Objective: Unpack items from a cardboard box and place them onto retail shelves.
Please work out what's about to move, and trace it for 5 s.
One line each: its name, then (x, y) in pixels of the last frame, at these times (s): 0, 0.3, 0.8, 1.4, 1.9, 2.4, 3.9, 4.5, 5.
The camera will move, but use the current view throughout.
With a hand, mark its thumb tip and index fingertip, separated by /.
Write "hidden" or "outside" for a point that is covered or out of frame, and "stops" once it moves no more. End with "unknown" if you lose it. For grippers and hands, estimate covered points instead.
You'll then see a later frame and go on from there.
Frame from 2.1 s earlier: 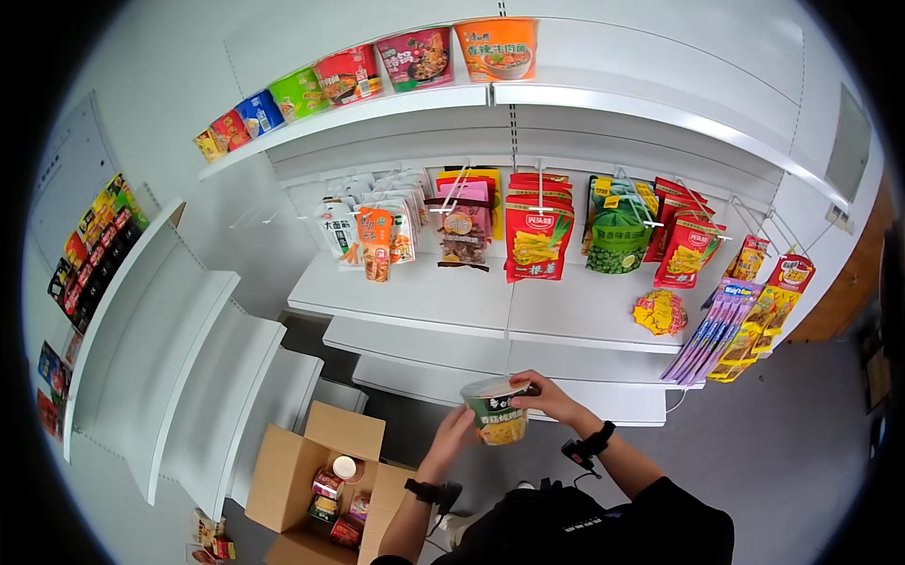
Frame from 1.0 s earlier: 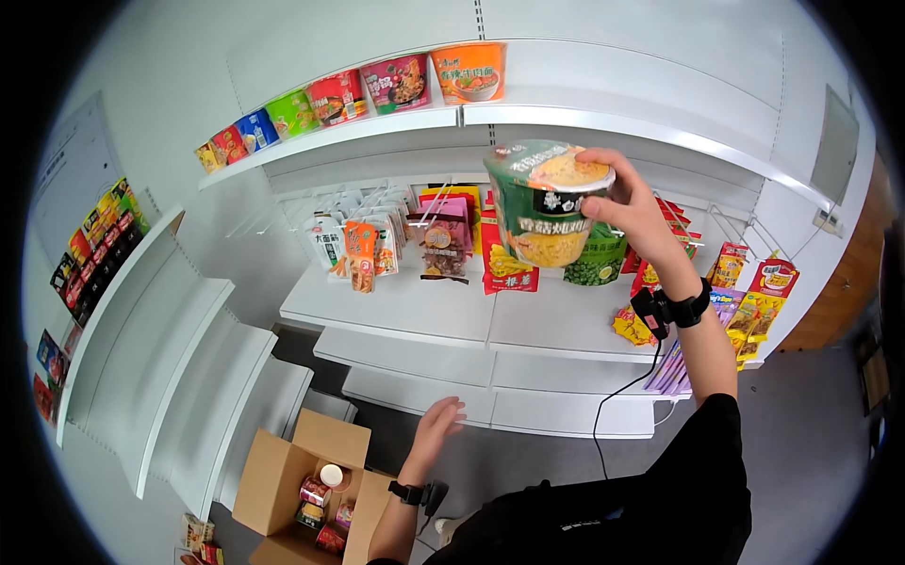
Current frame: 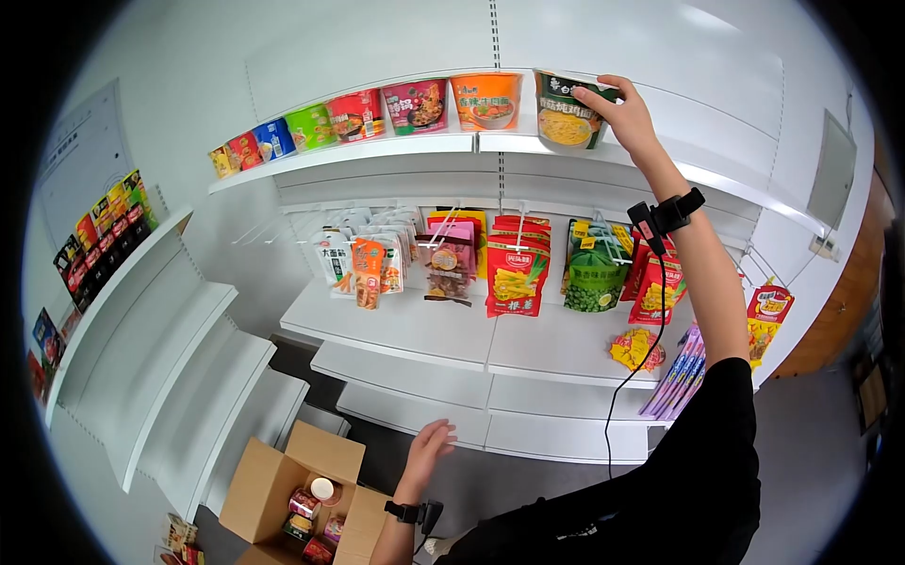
left hand: (443, 430)/(448, 422) (440, 430)/(446, 422) (436, 431)/(441, 423) (433, 428)/(439, 421) (430, 429)/(437, 423) (435, 433)/(440, 427) (375, 485)/(381, 479) (315, 509)/(322, 505) (285, 530)/(293, 526)

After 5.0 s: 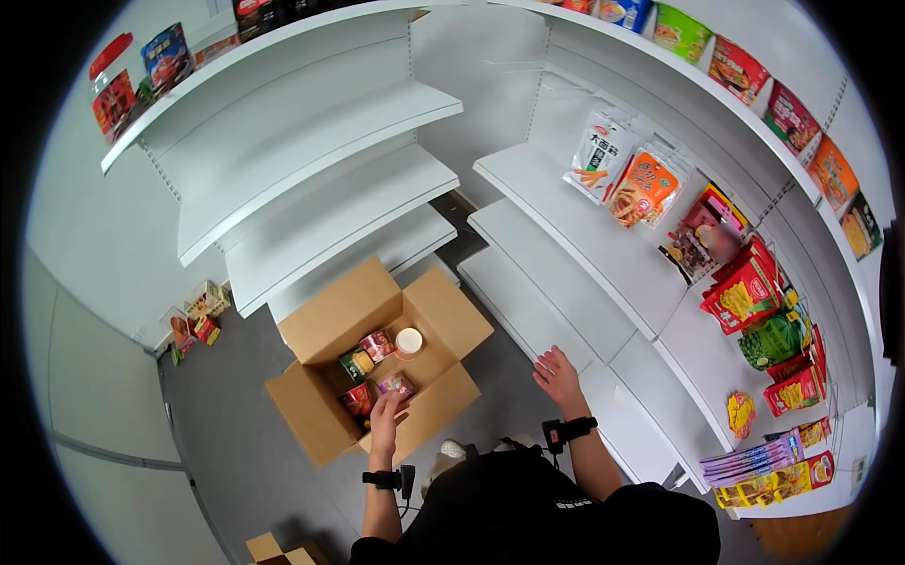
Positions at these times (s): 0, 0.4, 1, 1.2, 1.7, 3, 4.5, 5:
small cola bottle with yellow cap: hidden hidden (367, 417) (367, 417) (367, 417) (367, 416) (362, 377) (350, 340)
left hand: (393, 395)/(399, 392) (375, 401)/(382, 399) (358, 399)/(363, 404) (366, 390)/(369, 398) (375, 392)/(376, 398) (376, 423)/(372, 426) (366, 379)/(360, 387) (345, 338)/(342, 347)
right hand: (556, 348)/(545, 353) (528, 337)/(521, 345) (471, 334)/(468, 345) (464, 340)/(463, 351) (449, 363)/(454, 382) (434, 375)/(428, 383) (398, 330)/(397, 339) (360, 345)/(357, 333)

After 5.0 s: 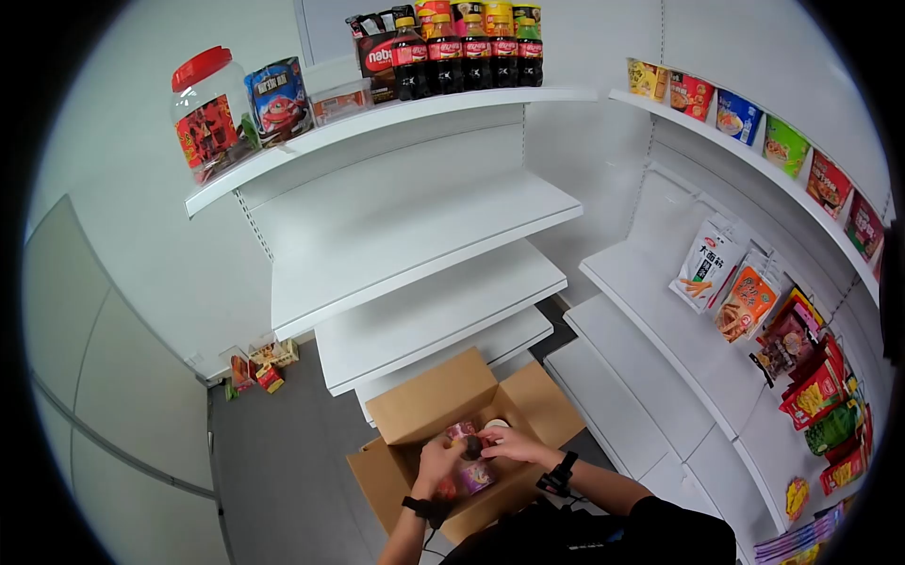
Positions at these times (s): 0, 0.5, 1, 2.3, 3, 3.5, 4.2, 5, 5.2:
small cola bottle with yellow cap: (468, 446) (491, 436) (521, 388) (564, 255) (589, 166) (603, 75) (565, 56) (556, 55) (556, 56)
left hand: (462, 443)/(454, 450) (478, 421)/(472, 435) (508, 416)/(502, 401) (563, 301)/(538, 278) (564, 280)/(543, 266) (552, 293)/(536, 283) (531, 326)/(518, 321) (536, 334)/(523, 330) (537, 335)/(524, 332)
right hand: (482, 454)/(475, 439) (493, 453)/(496, 417) (522, 401)/(520, 378) (566, 275)/(574, 233) (592, 183)/(591, 145) (600, 84)/(608, 59) (561, 61)/(571, 40) (549, 62)/(563, 41) (549, 62)/(562, 41)

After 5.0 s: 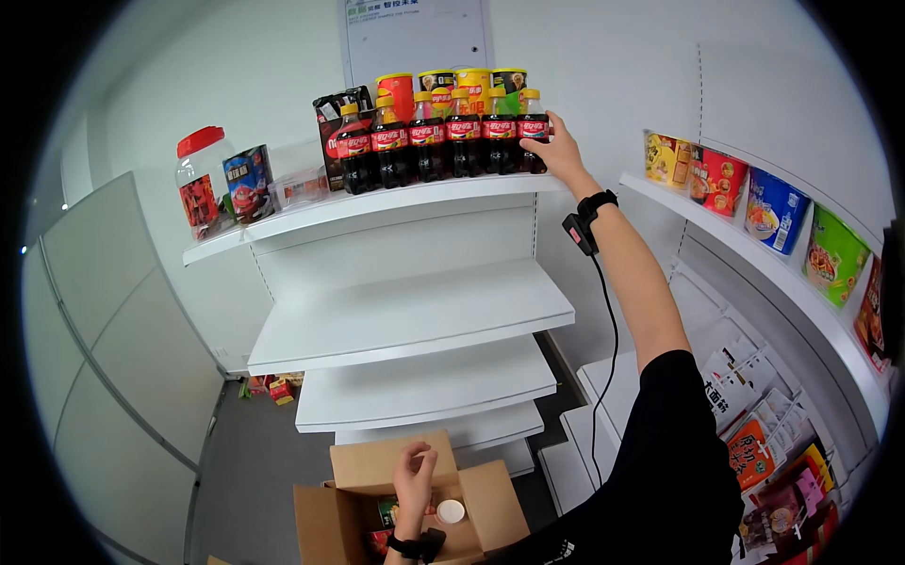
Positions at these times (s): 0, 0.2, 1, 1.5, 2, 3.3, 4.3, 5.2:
left hand: (433, 454)/(425, 446) (433, 456)/(425, 448) (443, 476)/(440, 469) (437, 491)/(434, 486) (405, 502)/(405, 498) (375, 536)/(377, 539) (373, 531)/(376, 543) (376, 541)/(376, 544)
right hand: (521, 143)/(547, 112) (521, 142)/(547, 112) (570, 223)/(585, 203) (558, 343)/(563, 323) (522, 420)/(528, 406) outside/(464, 557) (444, 558)/outside (444, 560)/outside

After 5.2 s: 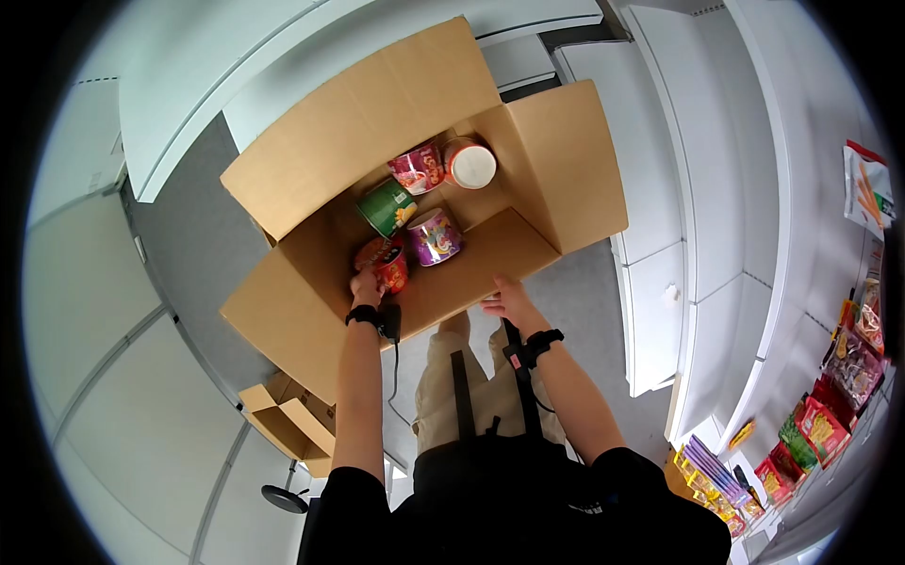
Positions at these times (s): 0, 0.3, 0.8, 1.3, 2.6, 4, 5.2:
red instant noodle bowl: (385, 264) (385, 271) (420, 294) (441, 280) (516, 346) (738, 547) hidden
left hand: (371, 263)/(374, 266) (369, 271)/(374, 278) (384, 309)/(386, 325) (358, 369)/(358, 387) outside/(422, 540) outside outside
right hand: (494, 272)/(490, 278) (502, 273)/(498, 282) (546, 276)/(529, 277) (545, 251)/(511, 250) (655, 395)/(566, 351) outside/(752, 553) unknown

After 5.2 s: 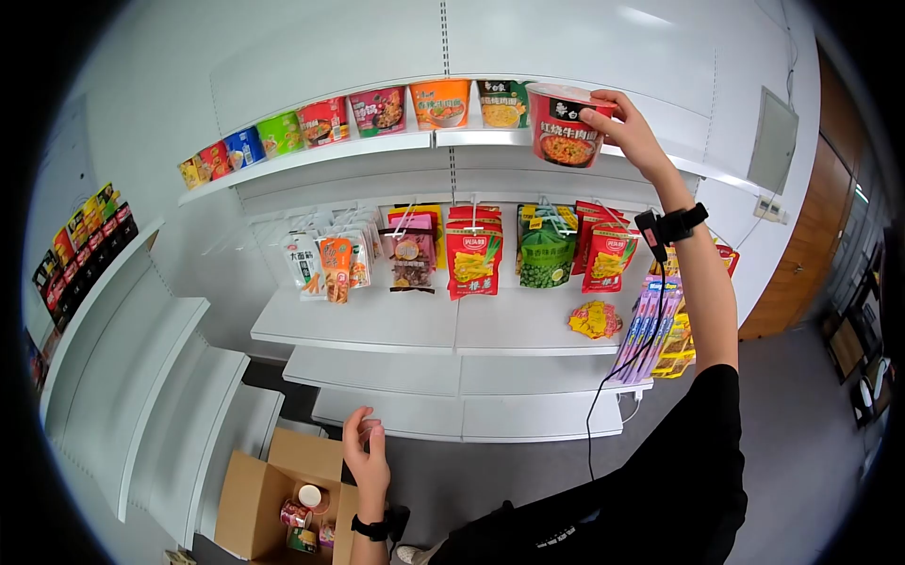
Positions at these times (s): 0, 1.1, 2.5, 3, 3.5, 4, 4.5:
red instant noodle bowl: (568, 126) (569, 109) (559, 109) (559, 109) hidden hidden hidden
left hand: (377, 428)/(366, 410) (351, 429)/(340, 414) (286, 479)/(281, 473) (246, 511)/(243, 506) (249, 528)/(249, 526) (261, 536)/(264, 537) (290, 543)/(295, 546)
right hand: (585, 112)/(592, 98) (564, 91)/(594, 84) (394, 270)/(389, 270) (302, 358)/(301, 363) (285, 412)/(285, 416) (305, 454)/(311, 459) (336, 487)/(344, 487)

